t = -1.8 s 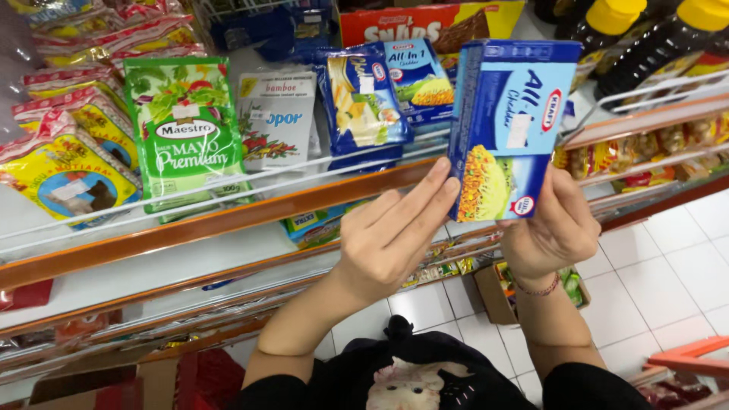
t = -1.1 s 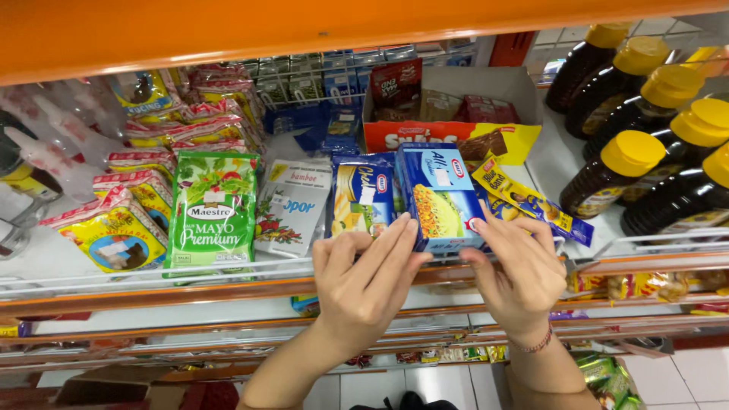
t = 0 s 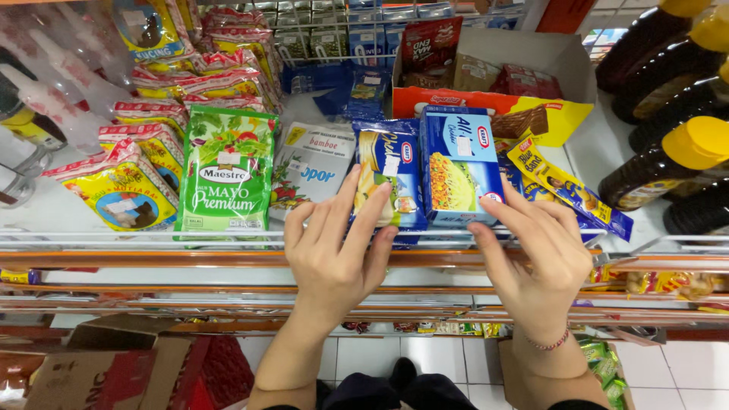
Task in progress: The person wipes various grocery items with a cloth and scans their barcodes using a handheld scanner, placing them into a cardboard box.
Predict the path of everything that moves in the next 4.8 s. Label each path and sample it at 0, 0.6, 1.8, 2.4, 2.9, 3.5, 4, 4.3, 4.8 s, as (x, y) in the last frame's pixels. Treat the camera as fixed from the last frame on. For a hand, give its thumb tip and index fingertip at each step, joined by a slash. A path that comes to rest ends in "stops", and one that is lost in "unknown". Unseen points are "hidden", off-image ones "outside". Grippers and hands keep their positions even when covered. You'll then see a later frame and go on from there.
blue Kraft All-in-1 cheddar box: (461, 165) (449, 173) hidden hidden hidden hidden hidden hidden hidden
checkered cloth: (376, 80) (376, 80) (376, 80) outside outside outside outside outside outside
blue and white Roma Malkist cracker pack: hidden hidden hidden hidden hidden outside outside (9, 380) (10, 396)
left hand: (391, 221)/(382, 185) (340, 273)/(326, 247) outside outside outside outside outside outside outside
right hand: (473, 221)/(493, 197) (427, 253)/(448, 246) outside outside outside outside outside (13, 377)/(30, 346) (16, 377)/(3, 366)

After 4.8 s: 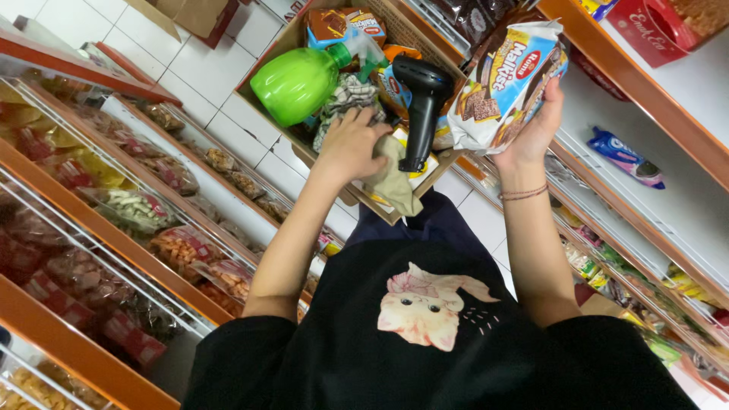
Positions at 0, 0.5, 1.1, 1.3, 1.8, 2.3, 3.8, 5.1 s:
plain olive-green cloth: (390, 177) (375, 136) (499, 114) (553, 122) (574, 144) outside (580, 186) (447, 135)
blue and white Roma Malkist cracker pack: (507, 89) (498, 96) (527, 157) (585, 159) (680, 189) (693, 204) outside (589, 94)
left hand: (386, 165)/(387, 131) (383, 117)/(363, 118) (521, 157)/(515, 71) (558, 212)/(593, 152) (581, 144)/(583, 127) outside (612, 220)/(630, 189) (465, 187)/(466, 137)
right hand: (559, 78)/(521, 53) (554, 85)/(517, 60) (513, 169)/(534, 103) (563, 178)/(567, 118) outside/(710, 145) outside/(700, 160) outside (677, 89)/(617, 41)

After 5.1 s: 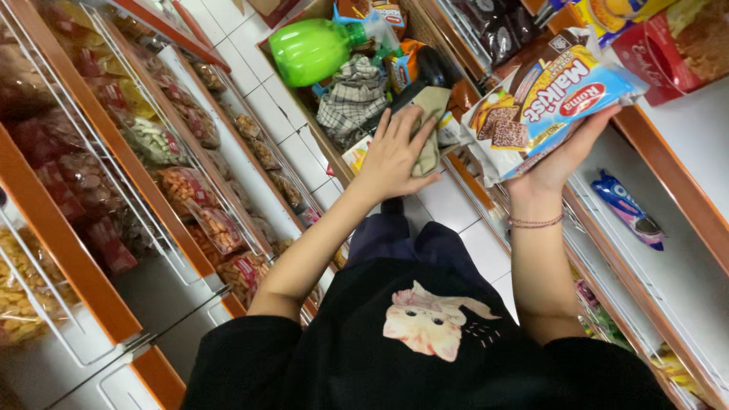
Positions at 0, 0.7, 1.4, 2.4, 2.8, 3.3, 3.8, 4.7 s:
checkered cloth: (353, 99) (363, 91) (369, 76) (373, 92) (394, 67) (383, 72) (388, 53) (349, 69)
plain olive-green cloth: (427, 128) (420, 148) stops
blue and white Roma Malkist cracker pack: (547, 105) (487, 119) (434, 154) (454, 158) (475, 111) (460, 158) (456, 117) (530, 105)
left hand: (428, 177)/(437, 125) (359, 121)/(367, 104) (406, 138)/(384, 67) (384, 158)/(396, 98) (411, 159)/(409, 100) (393, 133)/(400, 73) (406, 115)/(392, 62) (389, 133)/(366, 98)
right hand: (618, 113)/(580, 61) (539, 116)/(504, 88) (460, 117)/(434, 98) (490, 118)/(460, 106) (461, 121)/(462, 93) (463, 138)/(445, 120) (446, 144)/(460, 96) (573, 120)/(542, 87)

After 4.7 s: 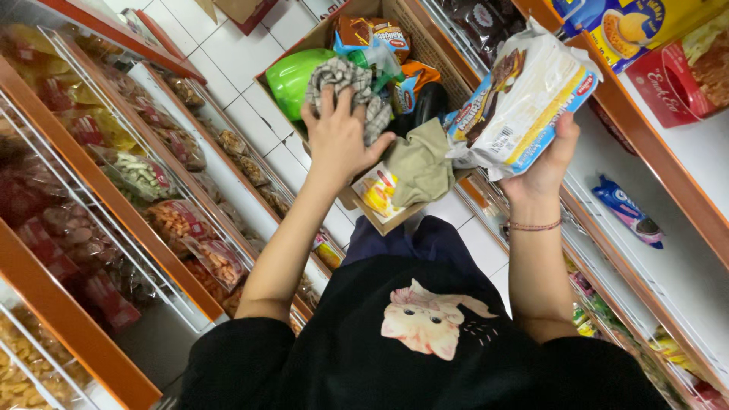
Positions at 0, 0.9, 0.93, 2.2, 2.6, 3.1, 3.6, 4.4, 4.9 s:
checkered cloth: (347, 93) (377, 119) stops
blue and white Roma Malkist cracker pack: (524, 105) (501, 126) (498, 124) (532, 107) (512, 137) (561, 166) (651, 165) (645, 127) (657, 127)
black handheld barcode scanner: (428, 105) (436, 103) (437, 99) (439, 122) (449, 113) (440, 114) stops
left hand: (383, 141)/(358, 109) (405, 142)/(414, 105) (405, 139)/(414, 101) (426, 162)/(417, 124) (444, 152)/(439, 114) (505, 167)/(503, 110) (558, 158)/(575, 121) (577, 123)/(582, 94) (561, 133)/(571, 100)
right hand: (570, 118)/(534, 85) (504, 158)/(525, 98) (504, 156)/(526, 97) (533, 132)/(566, 97) (487, 176)/(544, 138) (526, 214)/(583, 192) (612, 210)/(652, 200) (618, 171)/(681, 159) (636, 174)/(690, 169)

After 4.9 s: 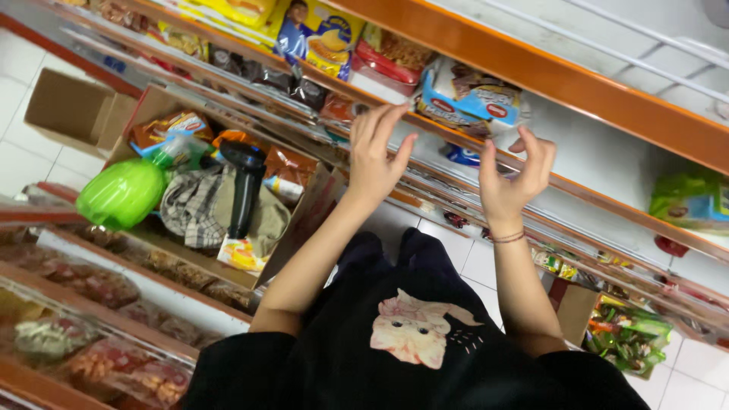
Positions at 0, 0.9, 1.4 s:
black handheld barcode scanner: (245, 182) (218, 172) (197, 170)
brown and blue snack pack: (289, 173) (255, 184) (214, 185)
left hand: (413, 134)/(403, 106) (275, 191)/(278, 159) (275, 183)/(265, 162)
right hand: (492, 141)/(522, 125) (309, 159)/(312, 157) (330, 168)/(330, 171)

